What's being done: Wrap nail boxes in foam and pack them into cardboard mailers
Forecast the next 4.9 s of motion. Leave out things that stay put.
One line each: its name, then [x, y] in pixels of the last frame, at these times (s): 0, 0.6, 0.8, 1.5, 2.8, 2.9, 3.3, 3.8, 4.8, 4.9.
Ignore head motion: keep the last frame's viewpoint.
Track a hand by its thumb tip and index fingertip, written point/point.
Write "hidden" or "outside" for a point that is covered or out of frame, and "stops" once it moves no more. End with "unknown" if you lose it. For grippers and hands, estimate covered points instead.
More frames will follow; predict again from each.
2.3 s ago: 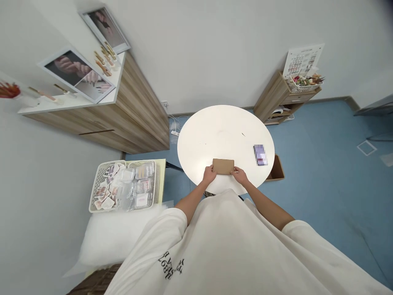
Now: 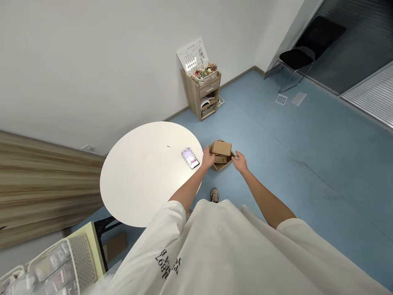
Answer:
clear plastic nail box: hidden hidden hidden hidden hidden hidden outside outside [140, 194] [148, 191]
left hand: [214, 155]/[210, 146] [210, 161]/[207, 152] [204, 164]/[202, 156] [154, 206]/[150, 198] outside/[53, 291] outside outside outside [143, 203]/[137, 196] [150, 199]/[145, 192]
right hand: [232, 157]/[234, 151] [222, 161]/[220, 158] [215, 162]/[214, 159] [166, 194]/[165, 190] [73, 271]/[71, 269] [62, 281]/[61, 279] outside outside [148, 196]/[145, 192] [156, 192]/[153, 188]

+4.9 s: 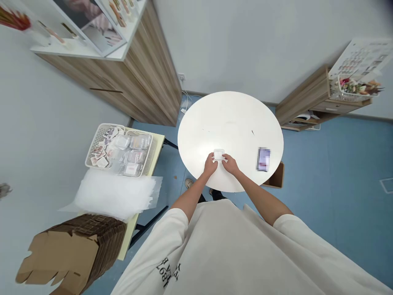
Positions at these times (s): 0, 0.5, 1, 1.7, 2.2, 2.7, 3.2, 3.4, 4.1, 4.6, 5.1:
left hand: [216, 162]/[215, 153] [217, 159]/[216, 150] [219, 159]/[222, 152] [218, 165]/[219, 157] [220, 157]/[220, 153] [221, 153]/[222, 151] stops
right hand: [223, 161]/[221, 155] [228, 165]/[227, 160] [223, 165]/[224, 160] [226, 166]/[226, 159] [231, 158]/[229, 155] [231, 155]/[229, 153] [232, 154]/[229, 158] [232, 154]/[229, 158] [231, 156]/[228, 159] [227, 159]/[226, 155] [228, 157]/[227, 160]

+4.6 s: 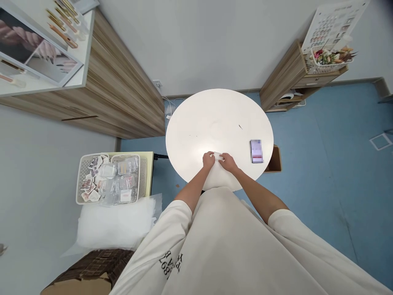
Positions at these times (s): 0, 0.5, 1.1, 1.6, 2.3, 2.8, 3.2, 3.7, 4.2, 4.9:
clear plastic nail box: [218, 157] [217, 157] [216, 157] [215, 156] [216, 154] [215, 152] [215, 149] stops
left hand: [213, 157]/[214, 154] [214, 155]/[213, 152] [214, 156]/[212, 153] [212, 165]/[210, 157] [215, 166]/[214, 157] [205, 165]/[202, 157] [176, 173]/[174, 165] [110, 190]/[109, 183] [88, 193]/[87, 189] [89, 181]/[88, 178]
right hand: [220, 161]/[219, 156] [220, 158]/[220, 162] [223, 161]/[218, 159] [225, 155]/[223, 148] [222, 161]/[220, 157] [222, 156]/[218, 152] [191, 159]/[186, 158] [128, 178]/[122, 178] [94, 189]/[89, 190] [96, 177]/[93, 179]

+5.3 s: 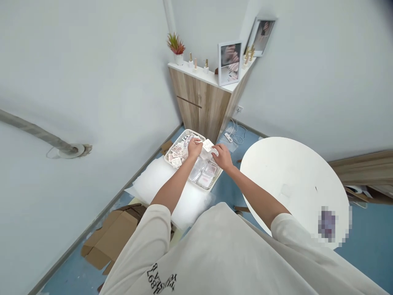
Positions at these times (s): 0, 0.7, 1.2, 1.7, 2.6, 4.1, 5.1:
card of press-on nails: [207, 147] [278, 181] [288, 201] [285, 199] [266, 185] stops
left hand: [201, 144]/[200, 141] [275, 183]/[276, 180] [289, 205]/[286, 198] [286, 206]/[285, 200] [286, 193]/[283, 186] [279, 204]/[284, 198] [277, 208]/[282, 201]
right hand: [214, 153]/[212, 148] [289, 186]/[285, 186] [299, 209]/[295, 204] [295, 208]/[290, 203] [295, 199]/[294, 192] [288, 213]/[288, 202] [286, 214]/[286, 200]

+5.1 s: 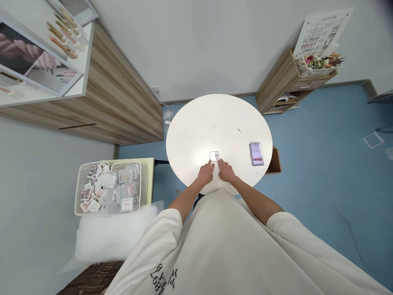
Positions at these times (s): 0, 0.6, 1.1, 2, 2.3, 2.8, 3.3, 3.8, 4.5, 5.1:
clear plastic nail box: [214, 156] [197, 158] stops
left hand: [210, 175]/[214, 165] [193, 177]/[197, 168] [190, 179]/[192, 168] [179, 224]/[176, 211] [159, 240]/[155, 228] [144, 245]/[140, 231] [140, 251]/[137, 235] [136, 250]/[134, 236] [131, 248]/[129, 238] [129, 245]/[124, 233]
right hand: [220, 173]/[218, 161] [203, 175]/[201, 163] [203, 176]/[202, 164] [190, 210]/[185, 200] [175, 224]/[170, 214] [156, 238]/[154, 227] [145, 236]/[144, 228] [144, 239]/[142, 233] stops

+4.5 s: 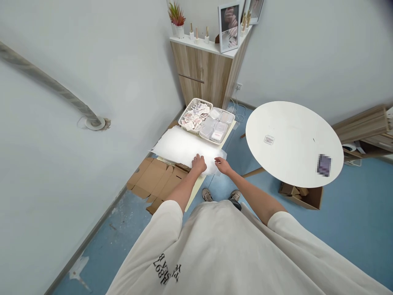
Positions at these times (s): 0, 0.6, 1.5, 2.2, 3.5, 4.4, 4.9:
white foam sheet: [188, 149] [188, 149] [223, 147] [289, 145] [295, 150] [293, 143] [293, 143]
left hand: [204, 164]/[202, 158] [203, 162]/[199, 153] [240, 163]/[247, 154] [283, 158]/[289, 151] [282, 165]/[285, 162] [270, 141]/[272, 139] [268, 140]/[272, 139]
right hand: [216, 163]/[214, 160] [217, 164]/[214, 162] [245, 142]/[245, 137] [304, 152]/[299, 149] [298, 167]/[294, 162] [289, 158]/[285, 153] [289, 160]/[285, 156]

